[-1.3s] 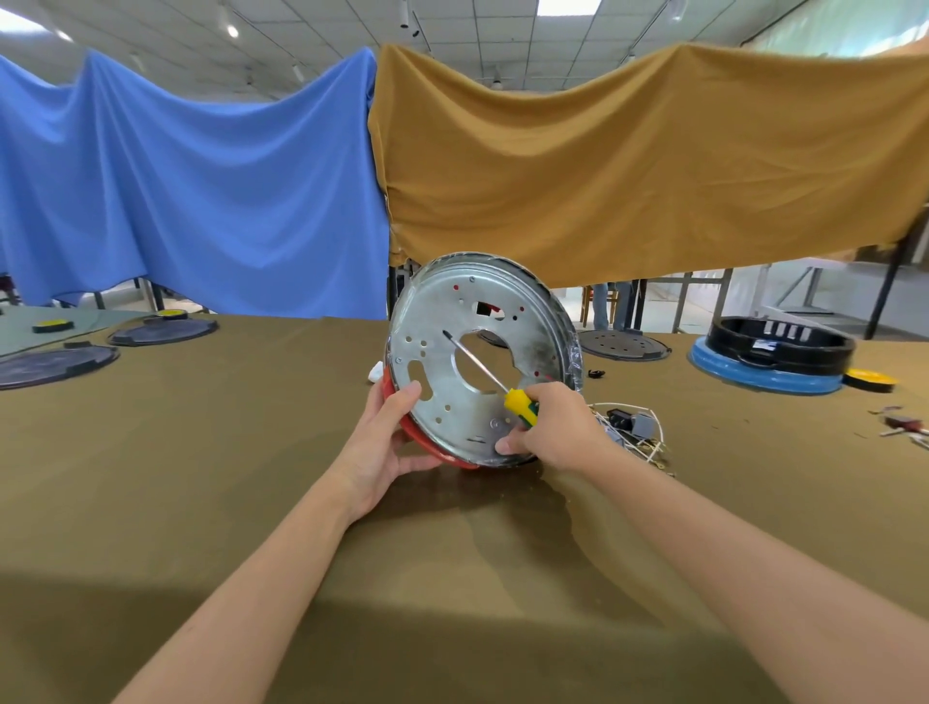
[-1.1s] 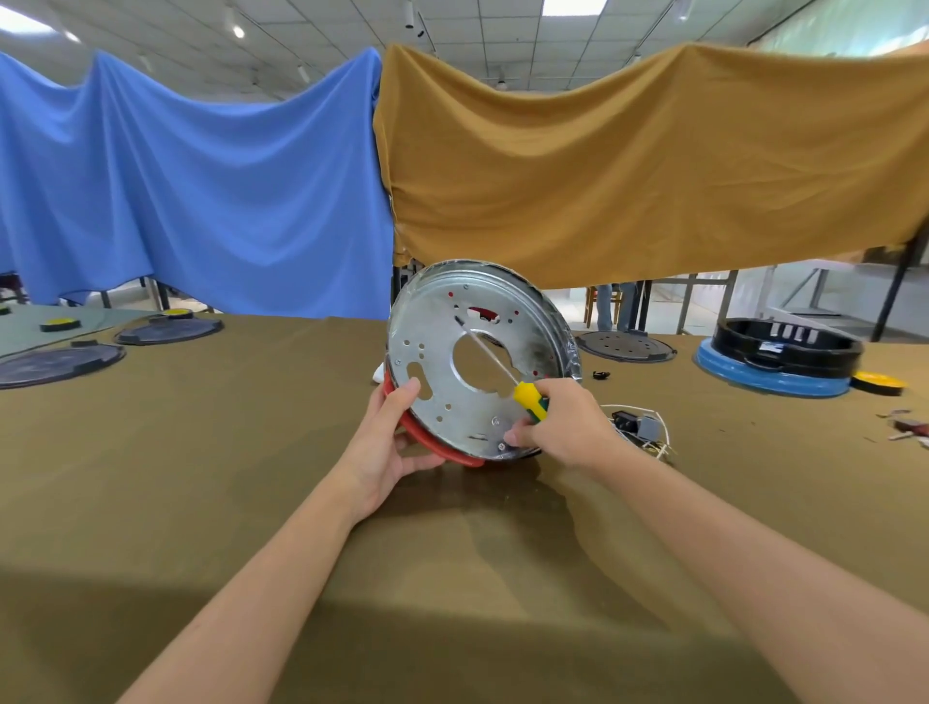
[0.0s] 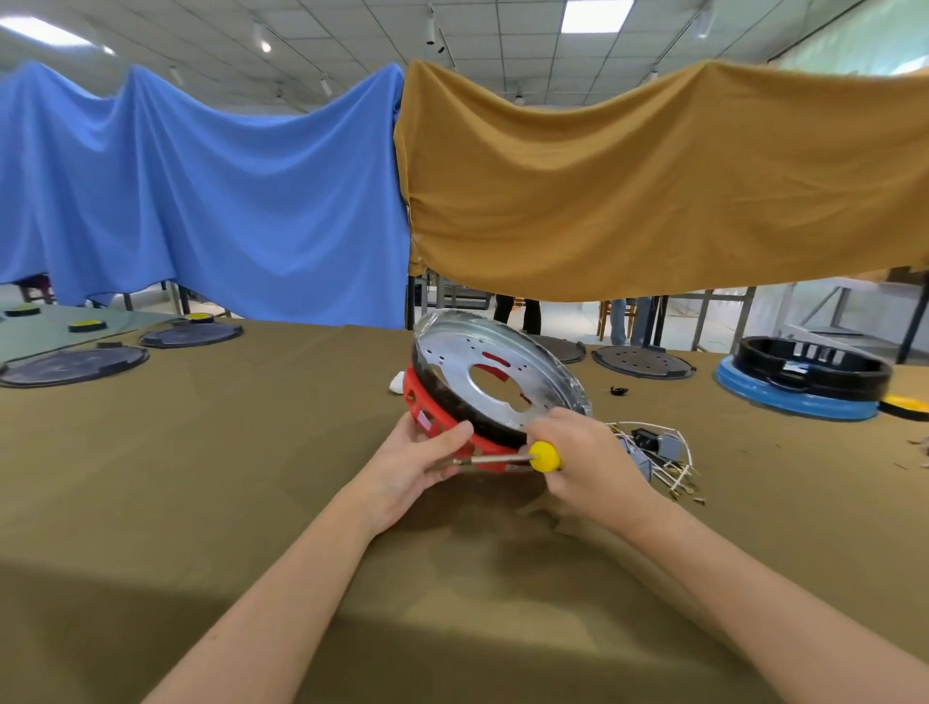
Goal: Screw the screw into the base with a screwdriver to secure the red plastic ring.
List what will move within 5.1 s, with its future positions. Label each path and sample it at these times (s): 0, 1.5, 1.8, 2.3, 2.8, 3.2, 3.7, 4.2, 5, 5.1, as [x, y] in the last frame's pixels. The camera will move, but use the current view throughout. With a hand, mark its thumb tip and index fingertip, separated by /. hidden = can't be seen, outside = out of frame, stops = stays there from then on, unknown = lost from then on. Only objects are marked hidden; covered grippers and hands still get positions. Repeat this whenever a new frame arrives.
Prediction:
round metal base with red plastic ring: [493, 392] [472, 408] [495, 386] [517, 375] [517, 376] [518, 377] [517, 377] [505, 372] [483, 384] [483, 393]
yellow and green screwdriver: [541, 456] [517, 385] [532, 430] [524, 448] [539, 442] [545, 425] [532, 436] [524, 427] [517, 459] [522, 444]
left hand: [471, 430]/[461, 410] [456, 422]/[463, 409] [460, 456]/[460, 397] [461, 473]/[469, 387] [462, 474]/[471, 391] [459, 474]/[473, 394] [458, 473]/[473, 394] [461, 469]/[467, 397] [453, 446]/[458, 401] [454, 437]/[462, 404]
right hand: [551, 462]/[539, 462] [488, 406]/[524, 419] [493, 459]/[531, 463] [491, 465]/[507, 473] [506, 468]/[521, 478] [511, 467]/[540, 464] [495, 473]/[521, 472] [498, 460]/[512, 461] [511, 456]/[506, 458] [512, 448]/[518, 456]

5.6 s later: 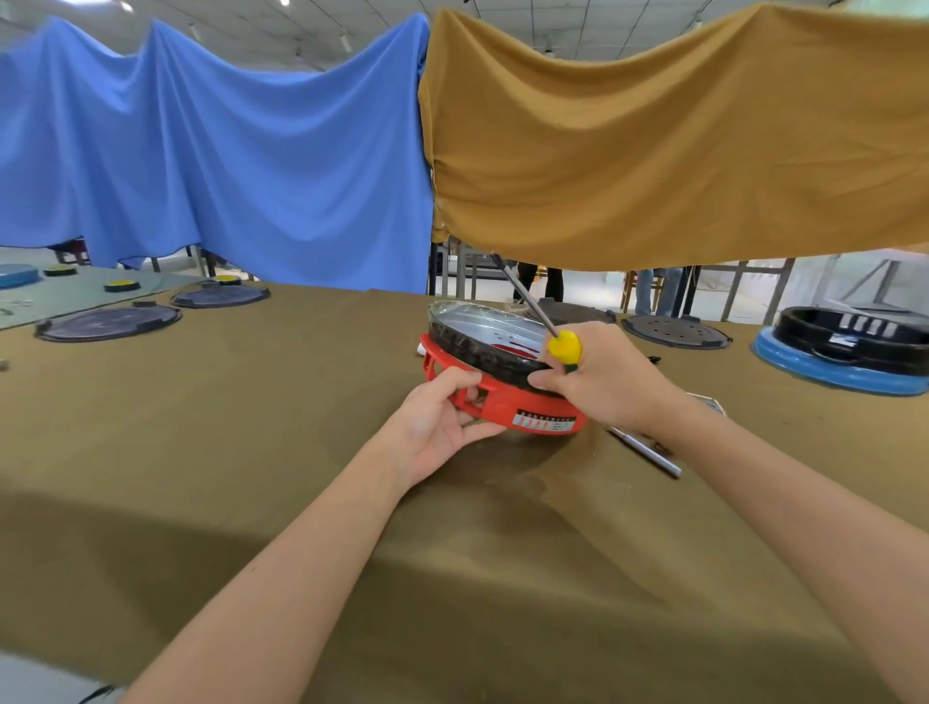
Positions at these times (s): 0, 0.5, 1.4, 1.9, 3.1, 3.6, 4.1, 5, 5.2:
round metal base with red plastic ring: [502, 369] [507, 368] [504, 366] [534, 348] [559, 339] [555, 338] [479, 306] [487, 305] [489, 305]
yellow and green screwdriver: [563, 347] [567, 332] [562, 359] [543, 440] [538, 406] [544, 399] [590, 400] [559, 439] [559, 440]
left hand: [484, 382]/[492, 377] [484, 378]/[492, 374] [484, 386]/[489, 376] [488, 373]/[501, 363] [498, 412]/[475, 362] [495, 408]/[471, 364] [449, 383]/[427, 358] [448, 374]/[416, 347] [449, 375]/[418, 348]
right hand: [530, 373]/[567, 378] [531, 363]/[568, 370] [527, 378]/[561, 395] [548, 430]/[545, 432] [510, 426]/[527, 422] [503, 415]/[536, 413] [585, 431]/[583, 415] [563, 450]/[553, 416] [562, 449]/[553, 415]

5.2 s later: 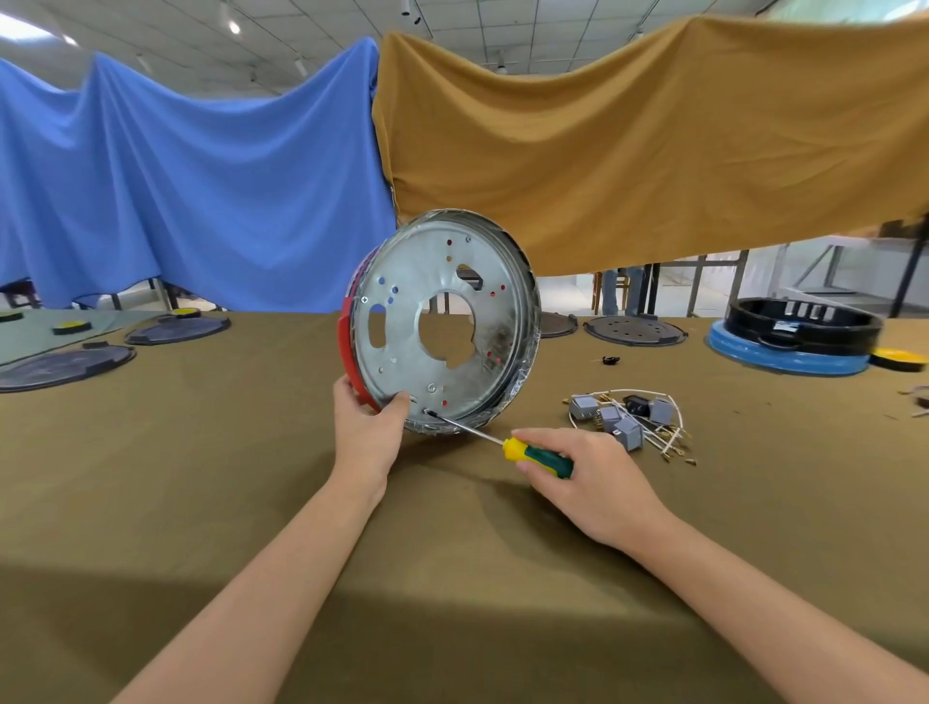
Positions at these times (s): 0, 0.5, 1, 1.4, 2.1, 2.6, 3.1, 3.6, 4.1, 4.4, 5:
round metal base with red plastic ring: [441, 322] [450, 326] [452, 333] [431, 328] [431, 319] [434, 324] [426, 323] [425, 328] [429, 332] [430, 329] [420, 326]
yellow and green screwdriver: [515, 450] [514, 451] [503, 448] [496, 447] [502, 437] [502, 433] [500, 432] [495, 435] [497, 440] [497, 439] [492, 434]
left hand: [406, 395]/[374, 370] [408, 395]/[376, 366] [409, 395]/[377, 365] [399, 395]/[361, 372] [400, 392]/[363, 372] [401, 394]/[365, 370] [397, 395]/[361, 375] stops
right hand: [519, 459]/[508, 426] [516, 459]/[506, 423] [545, 488]/[514, 445] [513, 464]/[507, 449] [531, 438]/[533, 438] [533, 432]/[540, 438] [534, 436]/[542, 438] [535, 461]/[540, 439] [528, 462]/[538, 437] [529, 442]/[538, 443] [524, 452]/[533, 439]

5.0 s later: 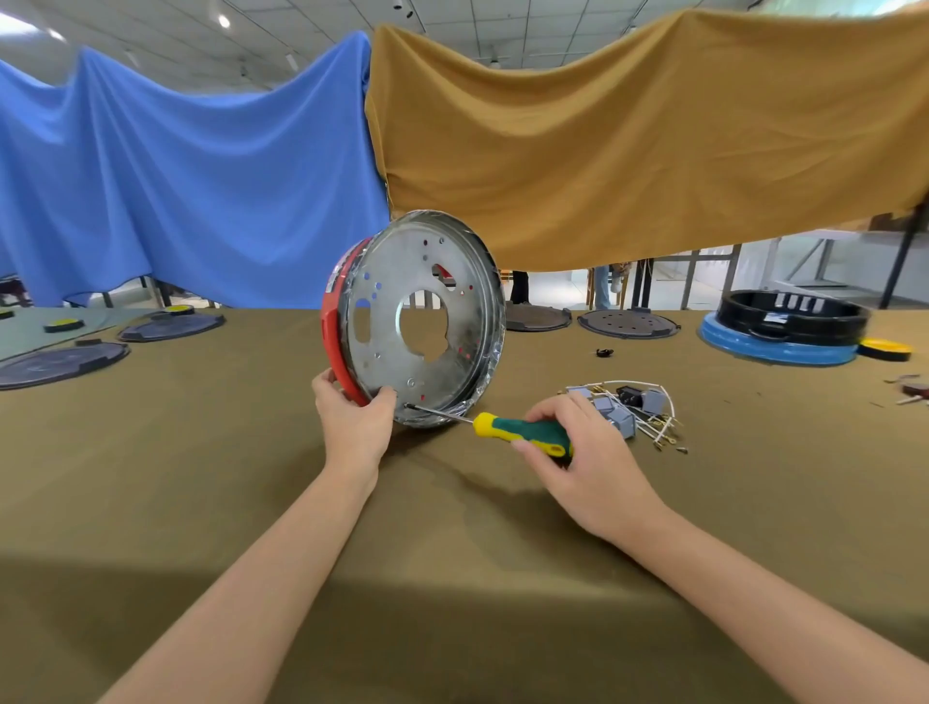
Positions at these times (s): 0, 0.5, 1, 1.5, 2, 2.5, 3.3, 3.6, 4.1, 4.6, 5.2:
round metal base with red plastic ring: [415, 319] [415, 313] [433, 322] [434, 323] [423, 320] [433, 323] [434, 326] [423, 326] [434, 326] stops
yellow and green screwdriver: [486, 424] [486, 429] [492, 432] [489, 435] [485, 431] [492, 435] [490, 436] [483, 432] [486, 440] [490, 441] [494, 442]
right hand: [519, 441]/[527, 428] [523, 461]/[523, 435] [518, 431]/[522, 434] [513, 443]/[519, 438] [513, 455]/[522, 435] [510, 444]/[529, 435] [513, 438]/[536, 442] [513, 456]/[519, 435] [508, 452]/[524, 456] [506, 462]/[512, 444] [510, 450]/[516, 452]

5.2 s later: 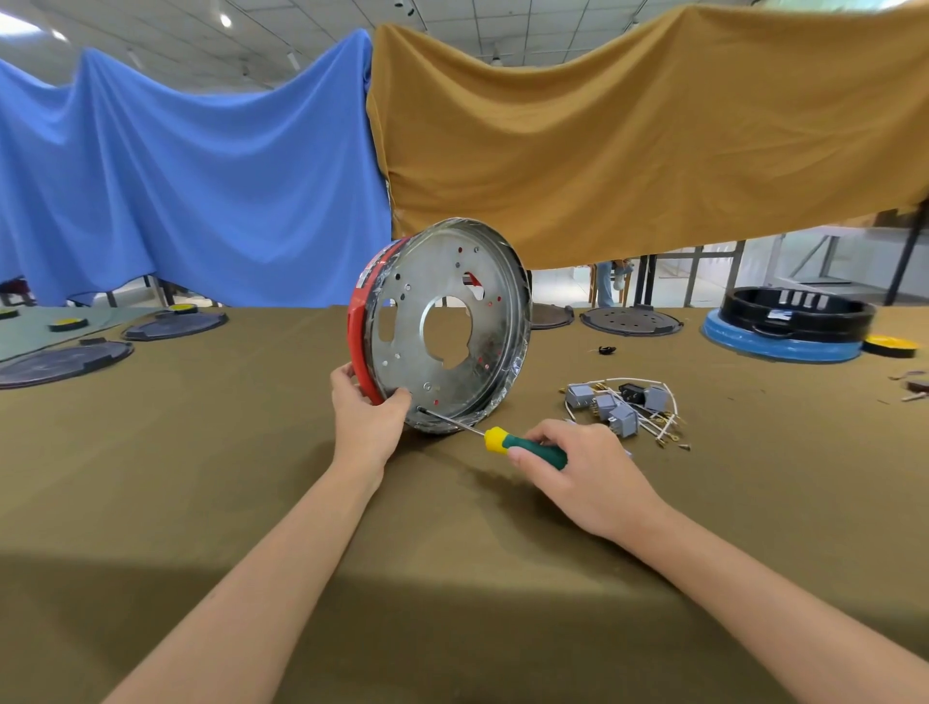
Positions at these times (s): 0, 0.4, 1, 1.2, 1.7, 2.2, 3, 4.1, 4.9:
round metal base with red plastic ring: [440, 327] [441, 325] [428, 325] [422, 319] [501, 330] [500, 333] [492, 326] [485, 322] [498, 336]
yellow and green screwdriver: [496, 440] [499, 441] [490, 442] [553, 366] [638, 366] [629, 370] [619, 373] [605, 375] [691, 396]
left hand: [403, 391]/[368, 366] [405, 390]/[371, 363] [394, 390]/[360, 369] [388, 384]/[366, 371] [458, 406]/[439, 367] [439, 402]/[424, 367] [424, 403]/[429, 369] [443, 399]/[432, 369] [450, 409]/[441, 389]
right hand: [512, 447]/[518, 449] [513, 445]/[516, 451] [505, 453]/[514, 443] [555, 398]/[559, 407] [567, 403]/[586, 384] [564, 404]/[573, 385] [560, 404]/[564, 387] [552, 394]/[552, 402] [683, 430]/[696, 438]

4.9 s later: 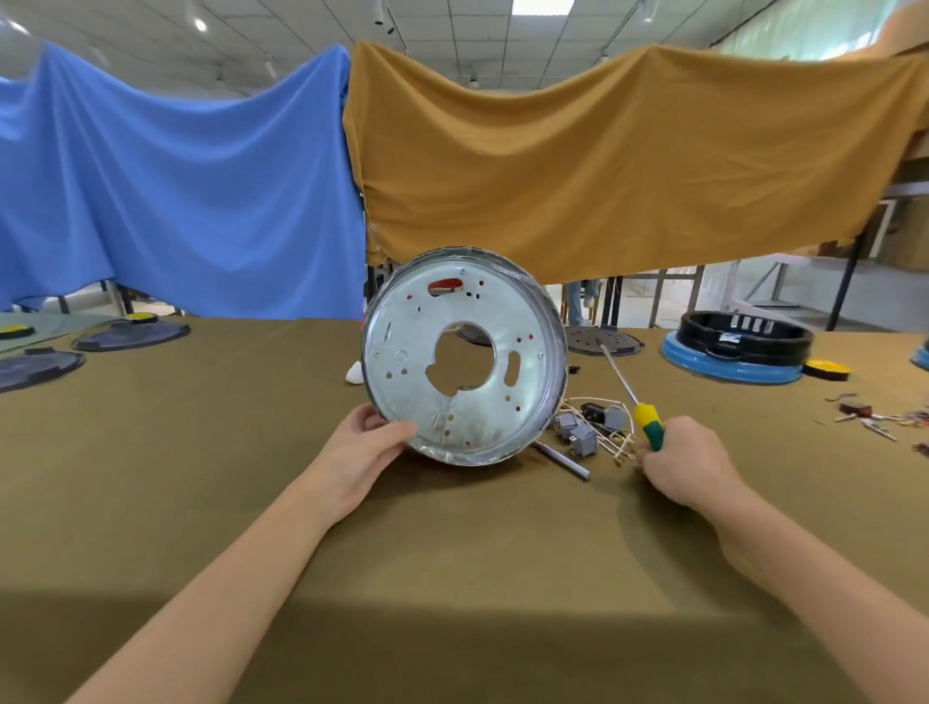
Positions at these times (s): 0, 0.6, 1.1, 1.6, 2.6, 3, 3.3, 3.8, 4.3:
round metal base with red plastic ring: [464, 356] [455, 356] [460, 355] [461, 355] [449, 359] [451, 372] [449, 371] [431, 376] [427, 378]
yellow and green screwdriver: [646, 417] [503, 390] [470, 401] [467, 405] [479, 412] [461, 456] [486, 410] [482, 377] [486, 370]
left hand: [415, 428]/[407, 407] [399, 399]/[397, 397] [403, 397]/[399, 394] [407, 398]/[404, 394] [397, 390]/[398, 394] [389, 375]/[409, 386] [436, 409]/[426, 389] [426, 416]/[420, 386] [421, 420]/[418, 387]
right hand: [638, 449]/[650, 456] [476, 431]/[486, 441] [472, 440]/[470, 440] [471, 442]/[468, 441] [465, 436]/[491, 438] [467, 460]/[451, 427] [467, 421]/[477, 427] [452, 398]/[468, 408] [455, 392]/[472, 401]

